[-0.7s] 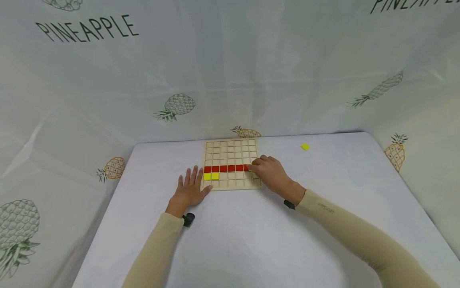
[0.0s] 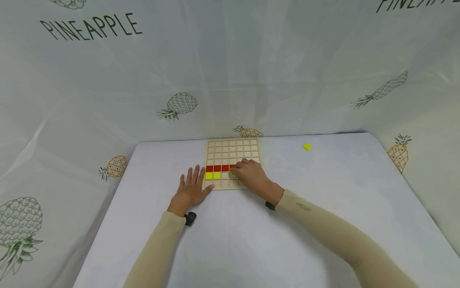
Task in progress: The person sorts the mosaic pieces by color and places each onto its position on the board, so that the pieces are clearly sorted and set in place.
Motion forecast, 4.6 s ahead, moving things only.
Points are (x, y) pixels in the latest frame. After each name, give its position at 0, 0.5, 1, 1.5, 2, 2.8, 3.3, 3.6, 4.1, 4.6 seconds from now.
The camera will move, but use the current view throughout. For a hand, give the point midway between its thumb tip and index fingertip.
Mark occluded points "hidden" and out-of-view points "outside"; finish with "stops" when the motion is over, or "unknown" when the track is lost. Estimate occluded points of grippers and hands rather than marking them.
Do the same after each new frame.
right hand: (235, 175) (228, 176) (226, 176) (227, 178) (229, 182) (262, 171) (294, 161) (306, 156) (312, 152) (310, 151)

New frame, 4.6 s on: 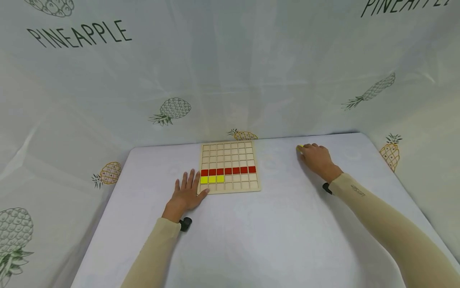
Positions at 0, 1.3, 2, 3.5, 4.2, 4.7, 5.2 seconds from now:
yellow square mosaic tile: (300, 149) (282, 155) (247, 169) (227, 177) stops
right hand: (303, 152) (285, 156) (250, 171) (229, 181) (233, 182) stops

